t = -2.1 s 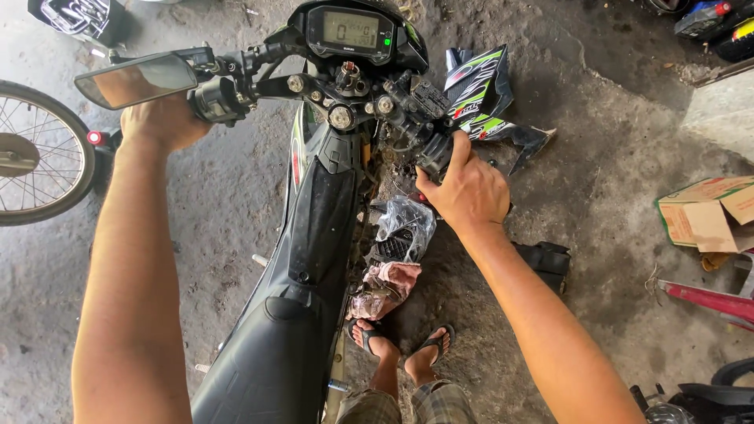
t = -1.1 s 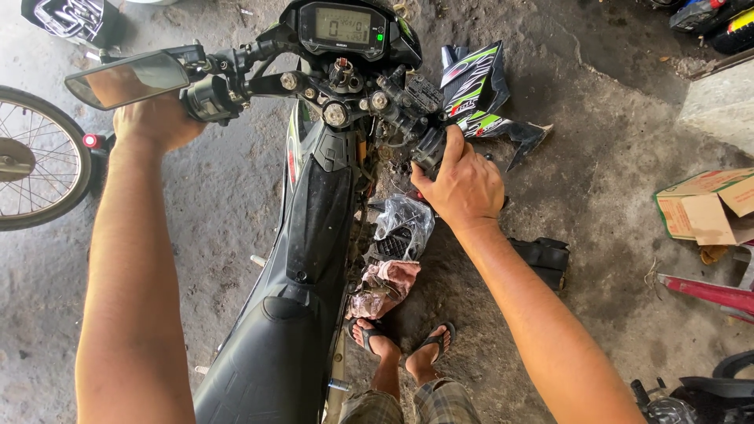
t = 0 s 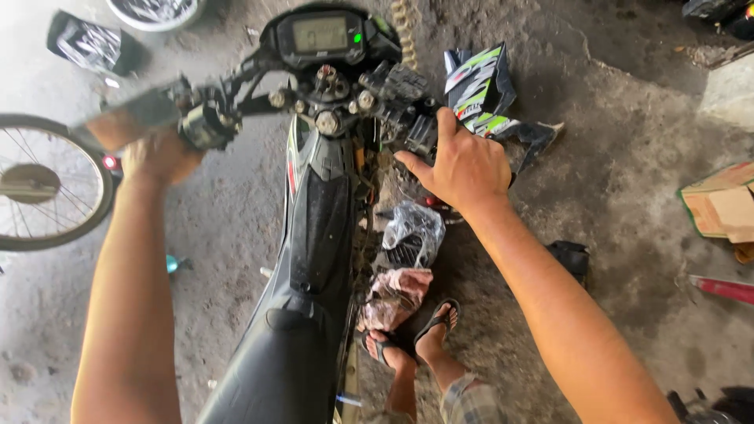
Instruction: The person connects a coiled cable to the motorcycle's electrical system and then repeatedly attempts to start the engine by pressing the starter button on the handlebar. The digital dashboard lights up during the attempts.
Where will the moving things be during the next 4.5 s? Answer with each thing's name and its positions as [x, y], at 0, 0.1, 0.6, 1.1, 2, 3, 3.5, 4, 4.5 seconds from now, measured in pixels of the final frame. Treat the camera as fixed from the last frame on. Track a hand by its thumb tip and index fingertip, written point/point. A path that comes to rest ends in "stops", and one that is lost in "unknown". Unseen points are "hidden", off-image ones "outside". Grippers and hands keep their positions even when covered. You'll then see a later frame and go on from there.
black motorcycle handlebar with dashboard: [326, 102] [324, 102] [281, 115] [242, 114] [272, 123] [279, 124] [282, 119] [295, 118] [311, 117]
left hand: [203, 145]/[195, 107] [211, 155]/[204, 110] [236, 212]/[216, 182] [192, 233]/[213, 218] [240, 228]/[237, 211] [244, 234]/[253, 226] [252, 226]/[249, 209] [247, 223]/[248, 205] [231, 225]/[206, 203]
right hand: [401, 158]/[450, 116] [399, 143]/[443, 115] [399, 232]/[397, 234] [380, 235]/[384, 227] [365, 231]/[362, 225] [369, 232]/[366, 230] [373, 225]/[368, 209] [400, 224]/[404, 211] [416, 119]/[403, 23]

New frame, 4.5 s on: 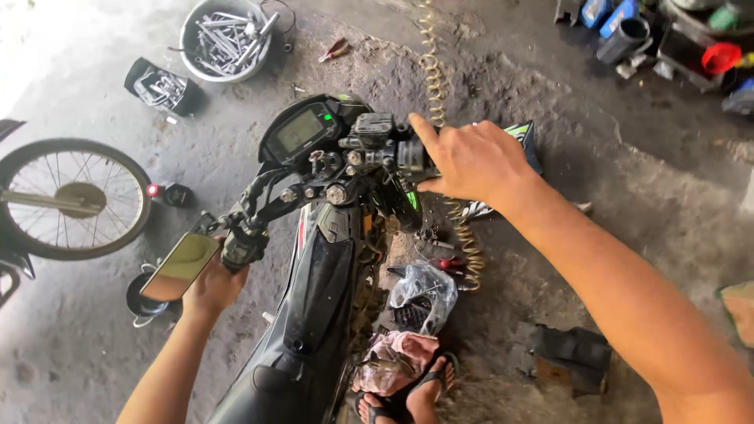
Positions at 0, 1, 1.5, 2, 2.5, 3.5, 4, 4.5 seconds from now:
left hand: [245, 262]/[227, 239] [250, 258]/[222, 239] [246, 259]/[231, 236] [246, 260]/[225, 229] [245, 260]/[225, 223] stops
right hand: [423, 197]/[418, 109] [414, 201]/[417, 127] [412, 199]/[416, 130] [408, 200]/[414, 128] [408, 198]/[420, 126] [408, 197]/[423, 129] [409, 197]/[428, 127] [410, 194]/[427, 124]

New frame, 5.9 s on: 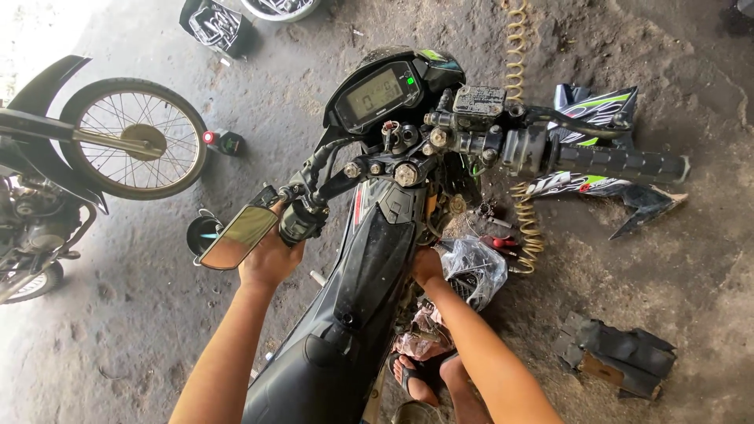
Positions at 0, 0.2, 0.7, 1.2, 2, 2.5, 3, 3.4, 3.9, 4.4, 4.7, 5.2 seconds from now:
black motorcycle handlebar with dashboard: [396, 155] [395, 155] [396, 162] [391, 159] [388, 169] [387, 169] [386, 166] [389, 165] stops
left hand: [302, 233]/[280, 200] [301, 232]/[280, 200] [303, 241]/[291, 214] [297, 238]/[284, 229] [297, 238]/[269, 210] [298, 235]/[271, 212] [298, 232]/[266, 195] [298, 228]/[269, 195] [298, 231]/[271, 202] [298, 229]/[277, 210] [299, 226]/[279, 206] [300, 229]/[280, 203]
right hand: [411, 257]/[410, 256] [411, 261]/[413, 257] [501, 262]/[510, 256] [509, 204]/[552, 113] [506, 207]/[539, 130] [504, 202]/[539, 133] [503, 201]/[545, 137] [504, 201]/[549, 136] [505, 202]/[544, 137] [503, 201]/[549, 140] [502, 199]/[550, 145] [509, 203]/[551, 143]

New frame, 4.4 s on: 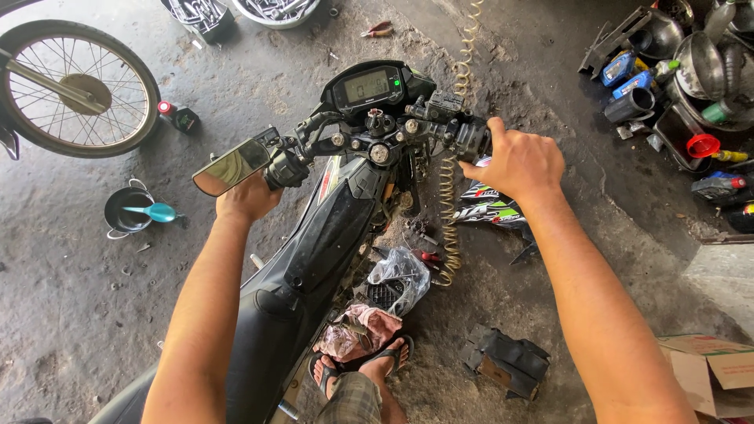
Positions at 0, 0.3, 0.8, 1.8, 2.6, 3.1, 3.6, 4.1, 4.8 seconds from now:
black motorcycle handlebar with dashboard: [376, 135] [377, 135] [380, 136] [375, 149] [369, 154] [370, 154] [374, 155] stops
left hand: [281, 185]/[263, 167] [281, 185]/[264, 165] [283, 186]/[268, 160] [258, 135]/[256, 108] [256, 126]/[265, 93] stops
right hand: [461, 169]/[497, 127] [461, 168]/[497, 131] [465, 171]/[498, 129] [421, 226]/[469, 221] [403, 238]/[450, 245] [399, 239]/[459, 230] [402, 242]/[457, 236] [404, 242]/[457, 237] [404, 242]/[462, 233]

